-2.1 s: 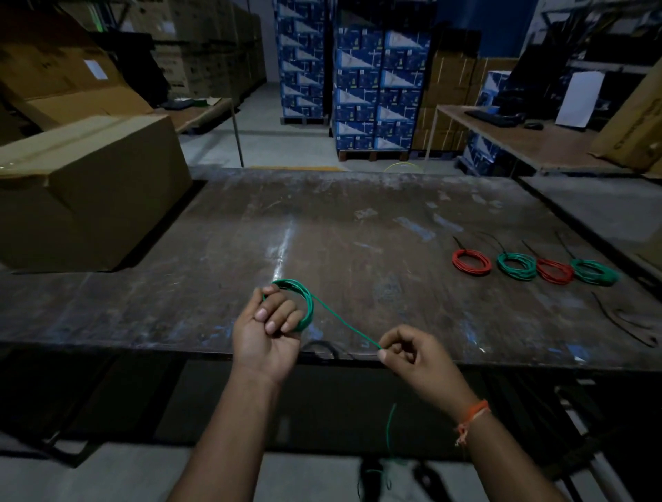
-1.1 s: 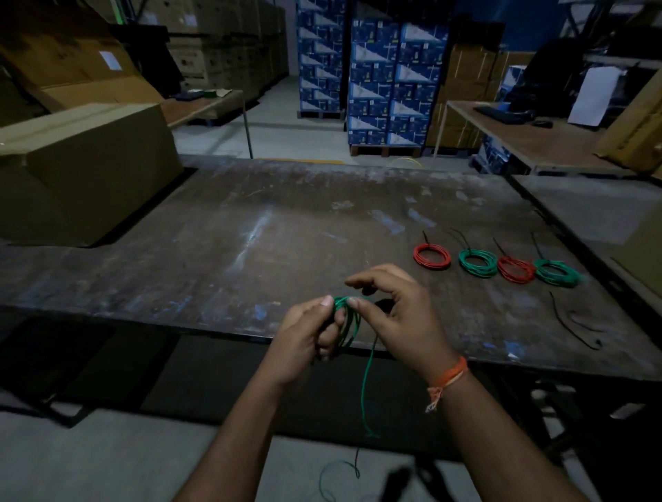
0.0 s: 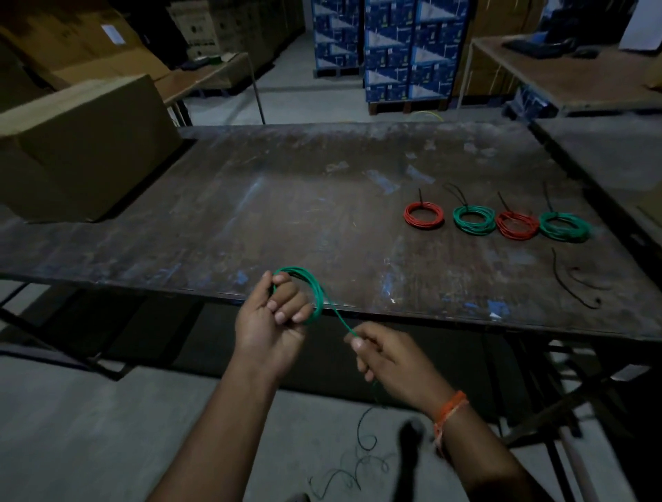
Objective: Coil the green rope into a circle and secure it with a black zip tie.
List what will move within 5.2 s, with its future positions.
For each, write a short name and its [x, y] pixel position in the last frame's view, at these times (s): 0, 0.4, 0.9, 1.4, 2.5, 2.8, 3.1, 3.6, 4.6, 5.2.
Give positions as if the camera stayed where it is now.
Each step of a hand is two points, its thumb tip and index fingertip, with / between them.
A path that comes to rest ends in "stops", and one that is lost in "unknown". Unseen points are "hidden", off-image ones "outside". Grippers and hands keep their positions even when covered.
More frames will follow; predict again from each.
green rope: [305, 292] [272, 284] [287, 290] [281, 294] [243, 293] [256, 288] [275, 296] [267, 292] [276, 302] [230, 284]
left hand: [275, 271]/[281, 281] [250, 265]/[260, 270] [278, 273]/[296, 300] [265, 272]/[270, 290] [245, 270]/[254, 296] [243, 272]/[267, 297] [250, 274]/[257, 296] [229, 267]/[232, 284] [237, 276]/[239, 295] [198, 266]/[197, 274]
right hand: [353, 339]/[349, 347] [339, 323]/[328, 319] [296, 271]/[294, 263] [294, 276]/[297, 294] [265, 292]/[251, 283] [273, 267]/[265, 260] [287, 274]/[278, 277] [327, 336]/[340, 342] [318, 359]/[326, 365] [300, 334]/[298, 338]

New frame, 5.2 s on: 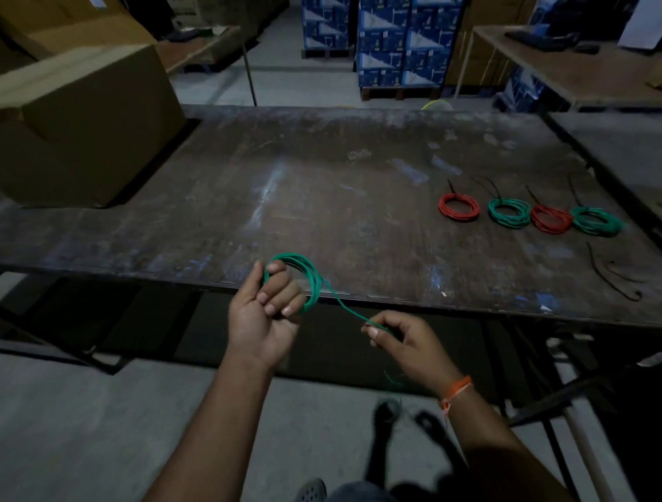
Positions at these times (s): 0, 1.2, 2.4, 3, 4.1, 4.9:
green rope: [299, 279] [323, 264] [317, 168] [261, 146] [327, 163] [433, 157]
left hand: [268, 261]/[275, 270] [303, 237]/[314, 255] [296, 159]/[300, 159] [239, 140]/[245, 144] [315, 145]/[321, 158] [417, 133]/[428, 142]
right hand: [368, 330]/[365, 334] [328, 236]/[321, 237] [362, 214]/[367, 211] [329, 196]/[327, 193] [337, 139]/[332, 147] [447, 133]/[437, 157]

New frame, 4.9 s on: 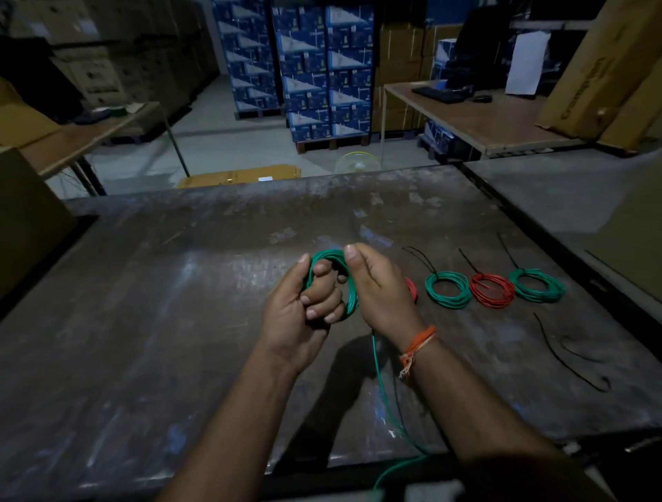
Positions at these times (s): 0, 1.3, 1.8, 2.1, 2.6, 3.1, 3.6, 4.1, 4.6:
green rope: [336, 282] [232, 285] [231, 285] [212, 286] [251, 298] [270, 310] [272, 314] [260, 318] [239, 314]
left hand: [310, 256]/[322, 271] [206, 266]/[220, 270] [206, 266]/[212, 273] [192, 267]/[198, 274] [247, 282]/[259, 310] [242, 289]/[253, 308] [255, 285]/[275, 300] [241, 283]/[258, 307] [209, 289]/[213, 304]
right hand: [348, 247]/[343, 275] [274, 350]/[281, 360] [277, 348]/[293, 354] [283, 339]/[292, 341] [251, 302]/[265, 304] [284, 280]/[275, 277] [287, 280]/[277, 300] [274, 286]/[278, 307] [280, 344]/[283, 312]

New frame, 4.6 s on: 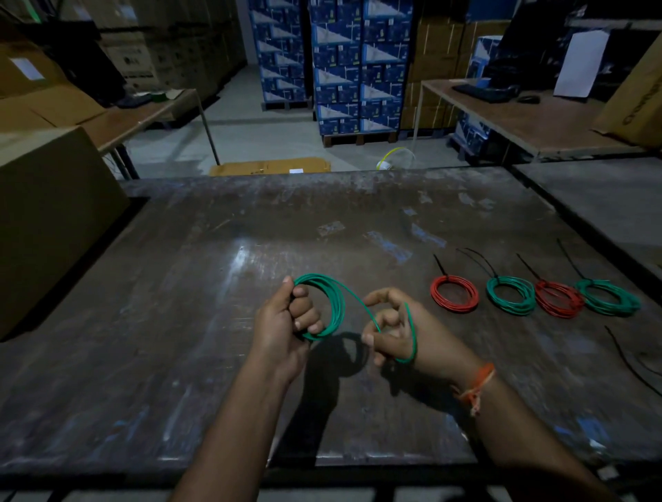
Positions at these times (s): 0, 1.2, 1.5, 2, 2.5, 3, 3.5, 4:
green rope: [322, 304] [292, 296] [288, 292] [284, 297] [386, 314] [473, 325] [464, 331] [466, 329]
left hand: [292, 278]/[300, 293] [263, 280]/[280, 293] [278, 285]/[294, 304] [275, 289]/[292, 308] [397, 324]/[389, 327] [479, 336]/[473, 334] [471, 343]/[463, 336] [478, 343]/[466, 331]
right hand: [362, 338]/[364, 306] [330, 334]/[319, 353] [303, 331]/[302, 344] [291, 308]/[287, 308] [401, 299]/[416, 270] [491, 309]/[502, 295] [490, 326]/[470, 323] [489, 326]/[491, 318]

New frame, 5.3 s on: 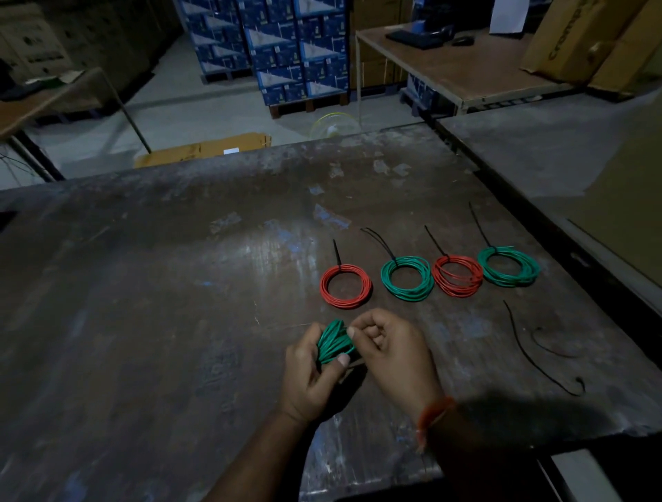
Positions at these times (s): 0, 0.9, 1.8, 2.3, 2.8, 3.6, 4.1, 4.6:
green rope: [334, 343] [334, 342] [343, 346] [405, 320] [438, 345] [436, 344] stops
black zip tie: [532, 361] [532, 361] [532, 361] [532, 361] [532, 361] [518, 302] [449, 335] [447, 347]
left hand: [346, 349]/[335, 351] [344, 338]/[333, 350] [330, 310]/[338, 334] [396, 300]/[392, 308] [433, 308]/[423, 318] [428, 307]/[420, 315] [421, 307]/[414, 316] [424, 311]/[429, 317]
right hand: [350, 331]/[352, 335] [349, 331]/[345, 330] [343, 313]/[341, 293] [426, 301]/[409, 310] [485, 316]/[481, 325] [507, 314]/[511, 309] [452, 345]/[453, 338] [449, 353]/[448, 352]

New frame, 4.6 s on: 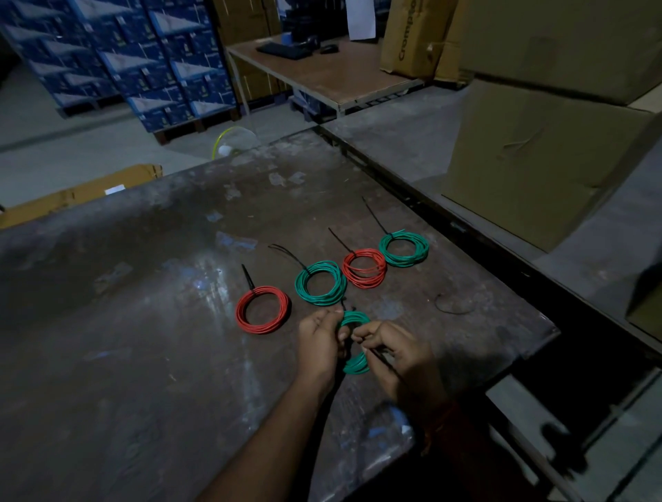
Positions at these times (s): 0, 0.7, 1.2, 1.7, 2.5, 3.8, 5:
black zip tie: [364, 342] [354, 325] stops
left hand: [340, 313]/[346, 317] [342, 315]/[345, 324] [349, 319]/[346, 331] [352, 317]/[345, 332] [351, 320]/[345, 334] stops
right hand: [369, 346]/[367, 346] [356, 341]/[346, 335] [383, 300]/[376, 291] [366, 320]/[366, 322] stops

